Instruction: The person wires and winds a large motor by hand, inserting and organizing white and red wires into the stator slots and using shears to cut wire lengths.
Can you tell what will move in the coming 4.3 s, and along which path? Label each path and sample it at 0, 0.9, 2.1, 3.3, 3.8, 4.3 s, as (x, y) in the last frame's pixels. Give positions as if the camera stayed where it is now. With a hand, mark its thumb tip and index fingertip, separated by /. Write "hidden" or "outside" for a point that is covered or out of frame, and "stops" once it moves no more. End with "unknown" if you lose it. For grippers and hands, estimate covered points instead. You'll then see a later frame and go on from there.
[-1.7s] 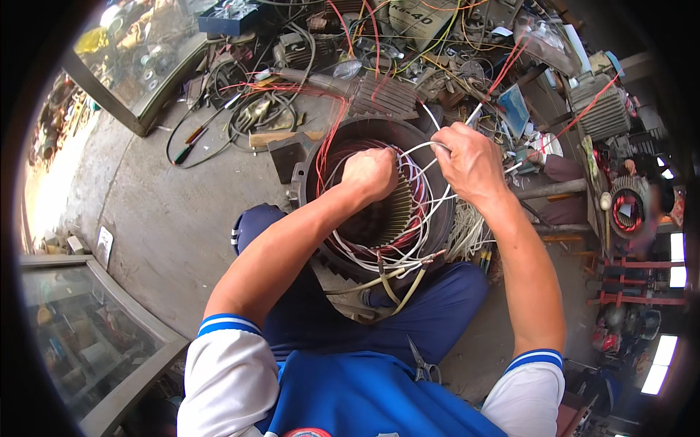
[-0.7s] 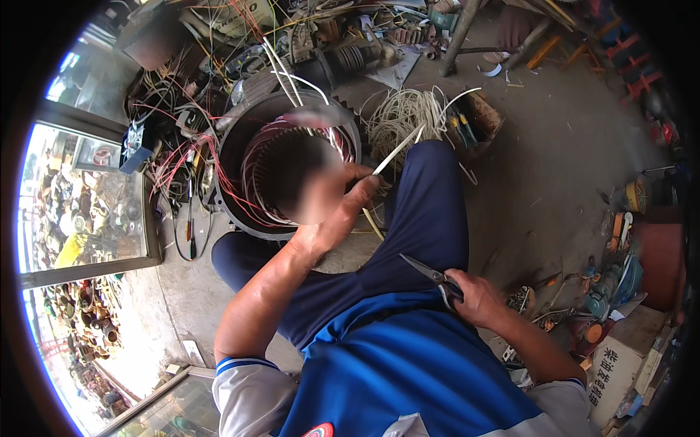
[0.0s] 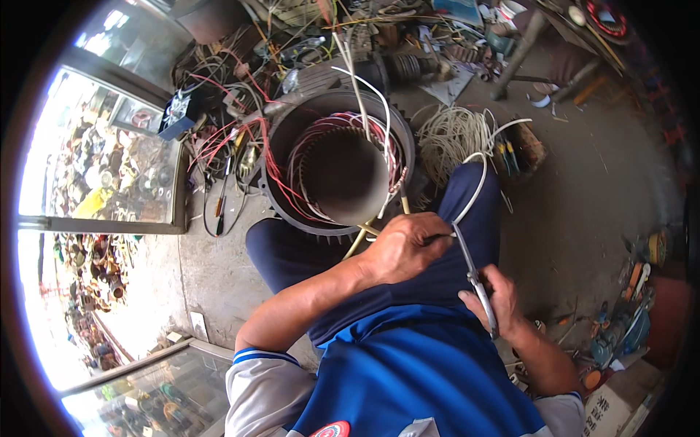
metal shears: (475, 279) (469, 298) stops
white insulating sleeve: (472, 199) (319, 107) (314, 110) (344, 73) (344, 68) (338, 71)
red lead wire strands: hidden (285, 75) (221, 77) (183, 139) (190, 138) (192, 143)
left hand: (447, 244)/(447, 237) (320, 99)/(321, 102) (326, 98)/(329, 98) (313, 117)/(333, 134) (308, 114)/(322, 138) (311, 114)/(317, 141)
right hand: (459, 297)/(473, 278) (402, 220)/(395, 202) unknown

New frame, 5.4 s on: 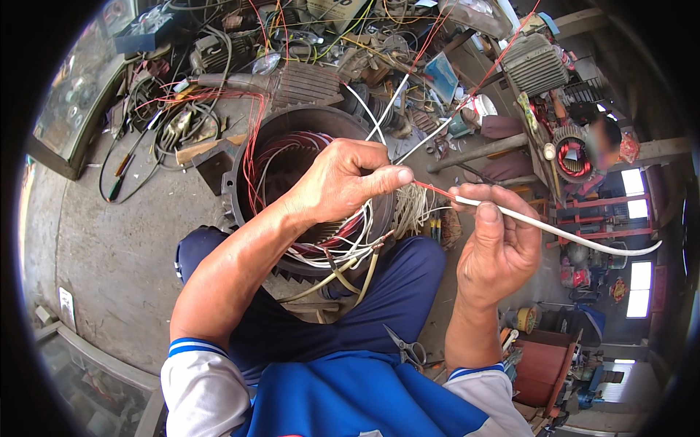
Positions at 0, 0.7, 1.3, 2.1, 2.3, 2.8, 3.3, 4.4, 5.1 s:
white insulating sleeve: (556, 232) (543, 220) (534, 219) (539, 229) (536, 229) (539, 229) (527, 224) (509, 71) (459, 113)
red lead wire strands: (433, 189) (429, 187) (429, 191) (429, 195) (430, 195) (434, 194) (433, 194) (390, 159) (355, 150)
right hand: (481, 205)/(497, 184) (475, 201)/(485, 187) (471, 203)/(474, 195) (474, 201)/(477, 200) (474, 200)/(478, 199) (474, 194)/(480, 192) (475, 194)/(477, 191) (412, 123)/(415, 119) (378, 122)/(381, 131)

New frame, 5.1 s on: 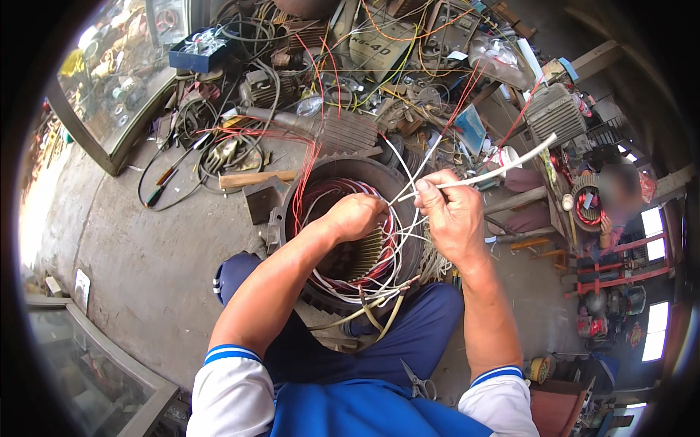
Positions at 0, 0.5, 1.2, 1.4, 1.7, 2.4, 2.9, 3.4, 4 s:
white insulating sleeve: (481, 177) (432, 182) (414, 178) (403, 173) (389, 167) (364, 157) (350, 152) (365, 145) (377, 164)
red lead wire strands: (394, 202) (384, 196) (395, 202) (396, 170) (398, 115) (406, 73) (366, 80) (388, 106) (405, 104)
left hand: (382, 219)/(382, 214) (372, 206)/(370, 201) (371, 217)/(368, 211) (369, 212)/(368, 205) (389, 185)/(389, 177) (352, 197)/(349, 187) (355, 182)/(348, 178) (357, 181)/(349, 160) (378, 271)/(377, 265)
right hand: (417, 182)/(418, 189) (390, 187)/(391, 191) (400, 180)/(401, 184) (435, 145)/(432, 160) (411, 137)/(423, 156) (448, 149)/(444, 151) (501, 217)/(503, 204) (445, 330)/(446, 324) (458, 300)/(461, 293)

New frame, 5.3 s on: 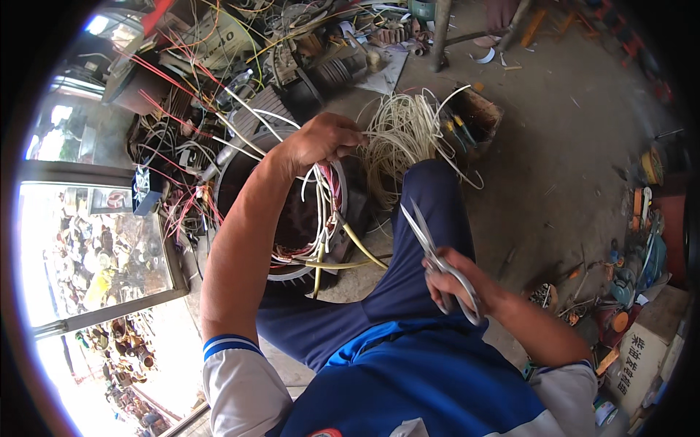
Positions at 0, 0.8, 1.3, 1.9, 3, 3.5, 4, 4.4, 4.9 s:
metal shears: (437, 262) (412, 229) (395, 316) (366, 351) stops
white insulating sleeve: (374, 134) (352, 182) (250, 190) (346, 226) (302, 182) (306, 181) (300, 193) (303, 203) (286, 226)
red lead wire strands: hidden (146, 176) (146, 176) (209, 201) (190, 261) (186, 239) (183, 252) (185, 258) (182, 263)
left hand: (364, 137)/(364, 146) (345, 192)/(347, 194) (247, 186)/(262, 182) (244, 180)/(249, 182) (246, 224)/(263, 216) (255, 216)/(252, 196) (262, 216)/(244, 191) (262, 220)/(246, 195) (259, 224)/(246, 201)
right hand: (428, 278)/(426, 268) (413, 238)/(419, 233) (414, 296)/(406, 268) (326, 281)/(328, 279) (234, 207)/(235, 194) (241, 200)/(243, 188) (239, 205)/(239, 191) (241, 209)/(235, 198) (235, 220)/(232, 209)

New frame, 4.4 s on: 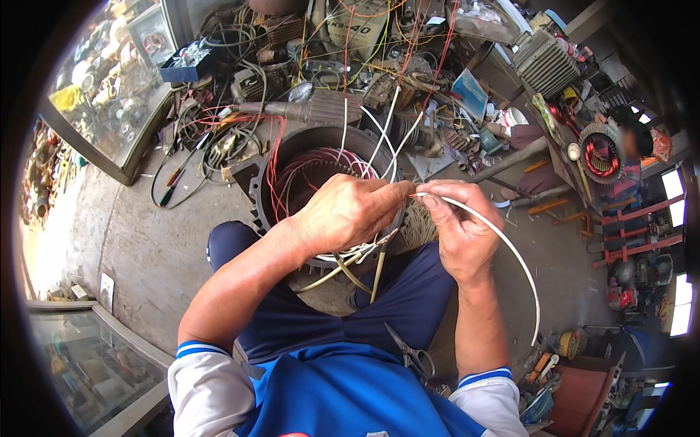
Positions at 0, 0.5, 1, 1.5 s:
white insulating sleeve: (505, 239) (493, 242) (513, 180) (428, 83)
red lead wire strands: (413, 194) (401, 193) (380, 192) (345, 151)
left hand: (392, 209)/(405, 184) (387, 209)/(400, 188) (371, 208)/(376, 197) (347, 169)/(347, 161)
right hand: (424, 197)/(431, 188) (417, 200)/(422, 191) (409, 181)/(404, 178) (366, 139)/(364, 144)

